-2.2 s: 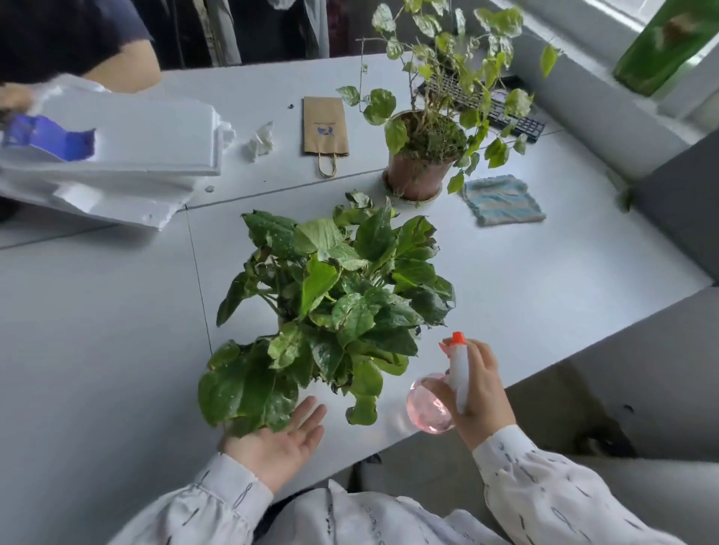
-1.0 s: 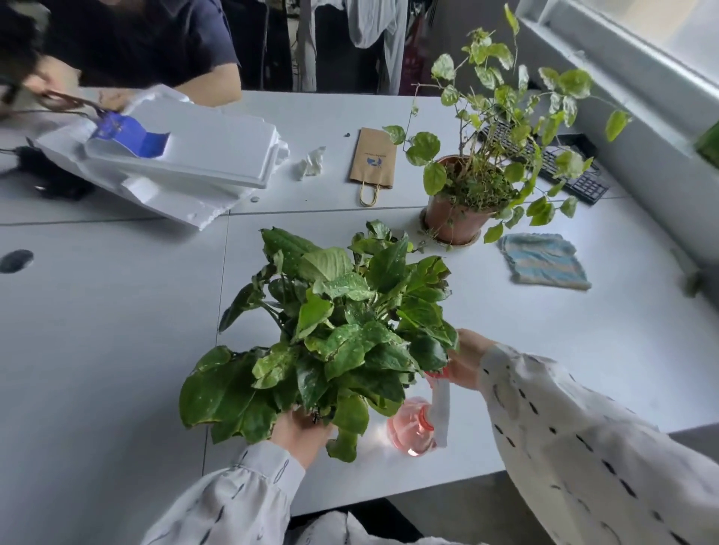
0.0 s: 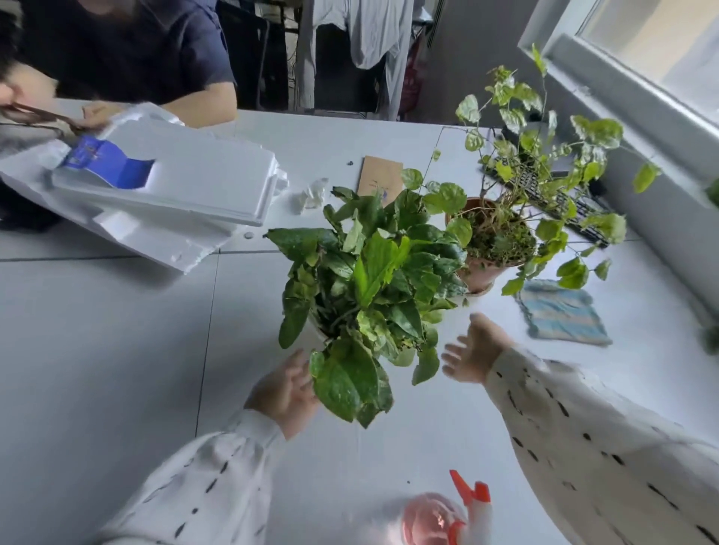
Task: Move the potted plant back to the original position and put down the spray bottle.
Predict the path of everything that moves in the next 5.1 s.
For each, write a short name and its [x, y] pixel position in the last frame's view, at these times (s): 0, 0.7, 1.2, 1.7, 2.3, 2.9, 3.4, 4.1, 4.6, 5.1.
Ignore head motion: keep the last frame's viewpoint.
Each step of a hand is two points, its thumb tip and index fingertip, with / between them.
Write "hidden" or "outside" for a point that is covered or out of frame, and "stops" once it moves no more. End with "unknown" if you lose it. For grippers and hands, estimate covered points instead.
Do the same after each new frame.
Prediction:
pink spray bottle: [446, 519] [446, 519] [446, 519] [446, 519] [438, 526] [379, 461] [337, 413] stops
bushy plant in white pot: [368, 290] [365, 275] [344, 230] [339, 224] stops
tall plant in brown pot: [500, 225] [500, 225] [500, 225] [500, 225] [500, 225] [500, 225] [500, 225] [509, 221] [533, 230] [578, 308]
left hand: [311, 348]/[321, 348] [267, 307]/[308, 312] [272, 282]/[311, 278] [297, 315]/[324, 315] [421, 503]/[430, 507] [380, 457]/[382, 442] [285, 372]/[282, 342] [493, 281]/[503, 273] [513, 303]/[527, 291] [543, 395]/[567, 389]
right hand: [466, 318]/[446, 332] [442, 294]/[392, 324] [427, 235]/[390, 259] [452, 271]/[423, 288] [449, 473]/[436, 491] [402, 414]/[379, 433] [402, 343]/[382, 348] [509, 275]/[507, 269] [524, 297]/[521, 283] [560, 404]/[551, 380]

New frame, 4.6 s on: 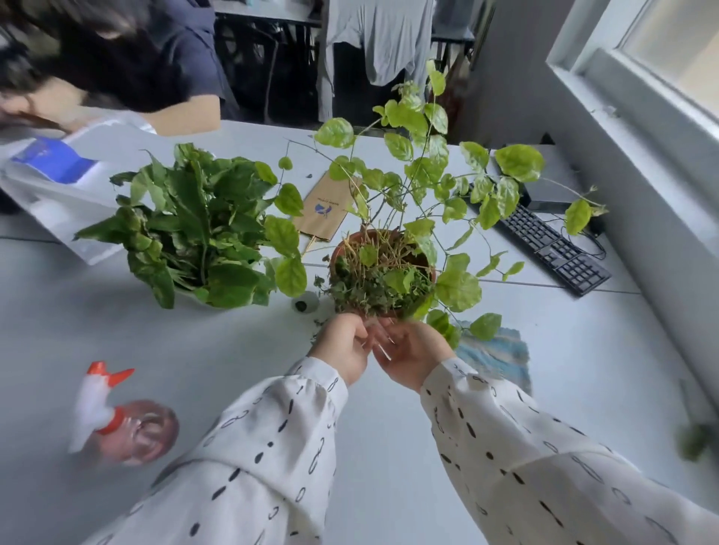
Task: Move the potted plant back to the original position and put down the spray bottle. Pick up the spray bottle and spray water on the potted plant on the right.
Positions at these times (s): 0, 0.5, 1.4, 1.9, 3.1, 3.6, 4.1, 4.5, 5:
pink spray bottle: [121, 425] [121, 425] [121, 425] [125, 434] outside outside outside outside outside
tall plant in brown pot: [385, 261] [371, 355] [330, 441] stops
left hand: [358, 342]/[370, 331] [338, 458]/[344, 457] [120, 487]/[147, 482] [112, 404]/[127, 387] [76, 465]/[108, 451] [100, 484]/[161, 495] [95, 498]/[155, 497] [97, 513]/[147, 509] [93, 525]/[149, 507]
right hand: [382, 338]/[382, 321] [367, 474]/[361, 443] outside outside outside outside outside outside outside

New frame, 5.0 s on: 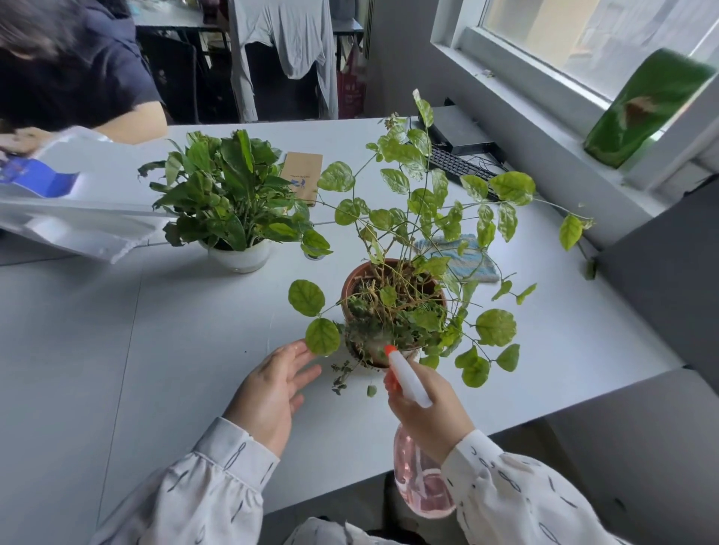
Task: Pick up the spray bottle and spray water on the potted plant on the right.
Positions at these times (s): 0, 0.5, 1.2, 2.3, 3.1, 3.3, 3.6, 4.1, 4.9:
pink spray bottle: [419, 455] [431, 441] [396, 465] [427, 440] [445, 453] [464, 448] [473, 449] [590, 358] [569, 381]
left hand: [292, 346]/[314, 338] [297, 348]/[321, 339] [295, 350]/[317, 339] [341, 371]/[358, 357] [339, 375]/[357, 362] [362, 378]/[381, 366] [372, 375]/[388, 365] [388, 371]/[401, 362] [400, 390]/[415, 369]
right hand: [399, 394]/[389, 390] [416, 381]/[409, 377] [379, 408]/[374, 402] [424, 377]/[421, 372] [424, 382]/[420, 354] [452, 372]/[443, 359] [458, 366]/[450, 360] [541, 315]/[513, 297] [521, 354]/[517, 353]

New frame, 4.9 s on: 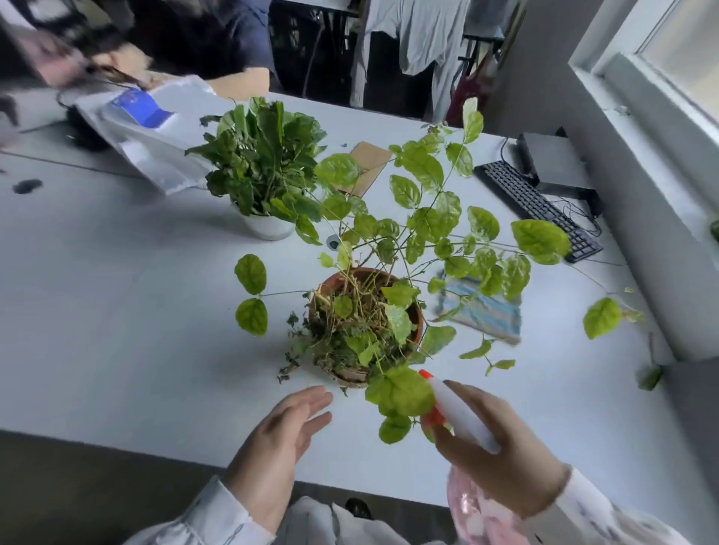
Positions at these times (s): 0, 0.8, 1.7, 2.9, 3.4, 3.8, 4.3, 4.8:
pink spray bottle: [477, 489] [535, 492] [520, 523] [474, 462] [484, 476] [478, 483] [493, 449] [481, 418]
left hand: [304, 405]/[332, 391] [326, 403]/[347, 387] [324, 416]/[347, 397] [355, 404]/[367, 401] [364, 413]/[378, 406] [369, 415]/[382, 406] [359, 408]/[374, 394] [322, 372]/[342, 367]
right hand: [438, 429]/[433, 425] [486, 432]/[460, 407] [495, 502]/[486, 498] [439, 401]/[432, 390] [447, 414]/[434, 401] [441, 423]/[429, 418] [448, 382]/[438, 380] [432, 349]/[421, 336]

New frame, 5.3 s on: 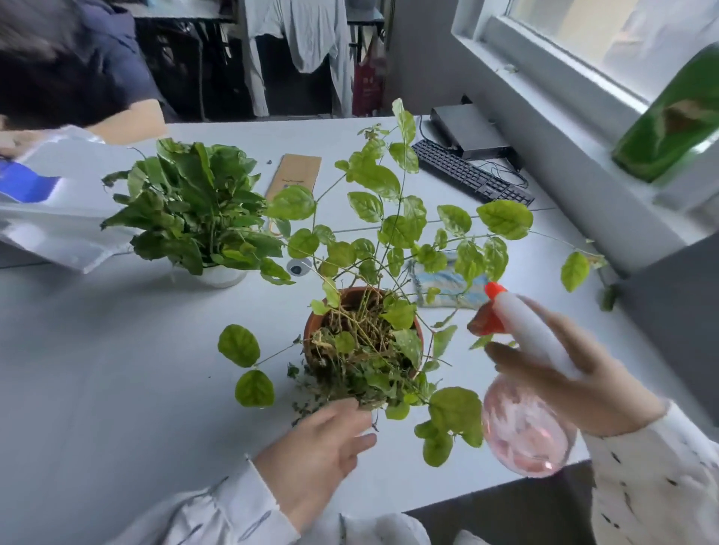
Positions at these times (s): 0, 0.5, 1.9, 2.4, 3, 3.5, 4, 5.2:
pink spray bottle: [526, 402] [502, 528] [394, 511] [378, 508] [358, 504] [357, 504] [373, 508] [387, 529]
left hand: [373, 421]/[373, 409] [420, 328]/[455, 362] [387, 294]/[439, 335] [402, 335]/[441, 361] [306, 407]/[324, 398] [315, 414]/[336, 388] [316, 418]/[325, 378] [331, 436]/[353, 405]
right hand: [488, 346]/[476, 329] [501, 470]/[483, 439] [372, 427]/[374, 422] unknown

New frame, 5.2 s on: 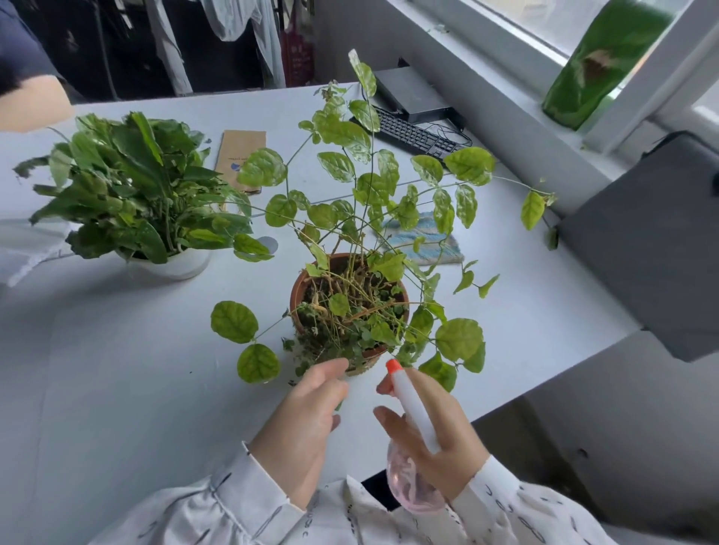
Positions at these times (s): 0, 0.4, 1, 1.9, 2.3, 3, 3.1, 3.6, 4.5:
pink spray bottle: [415, 458] hidden hidden [567, 365] [490, 378] [484, 392] [498, 415] [462, 458] [459, 483]
tall plant in brown pot: [352, 288] [352, 288] [354, 289] [357, 291] [336, 297] [327, 310] stops

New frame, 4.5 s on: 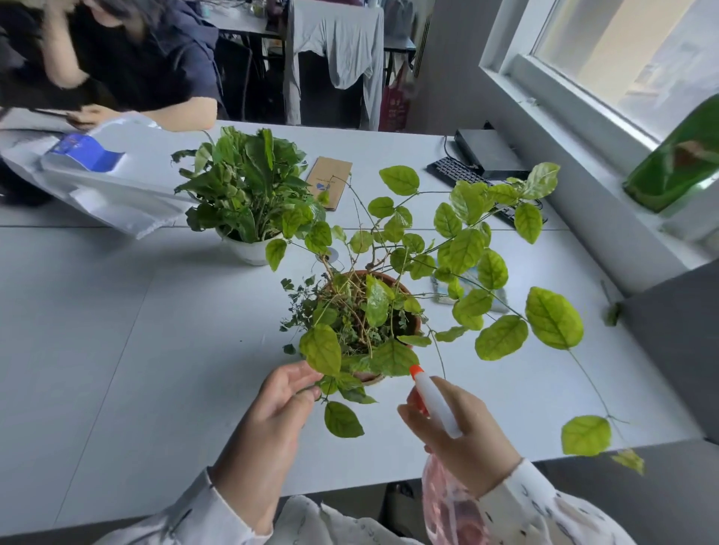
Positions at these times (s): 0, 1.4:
pink spray bottle: [449, 483] [412, 478]
right hand: [402, 405]/[419, 415] [365, 383]/[373, 396]

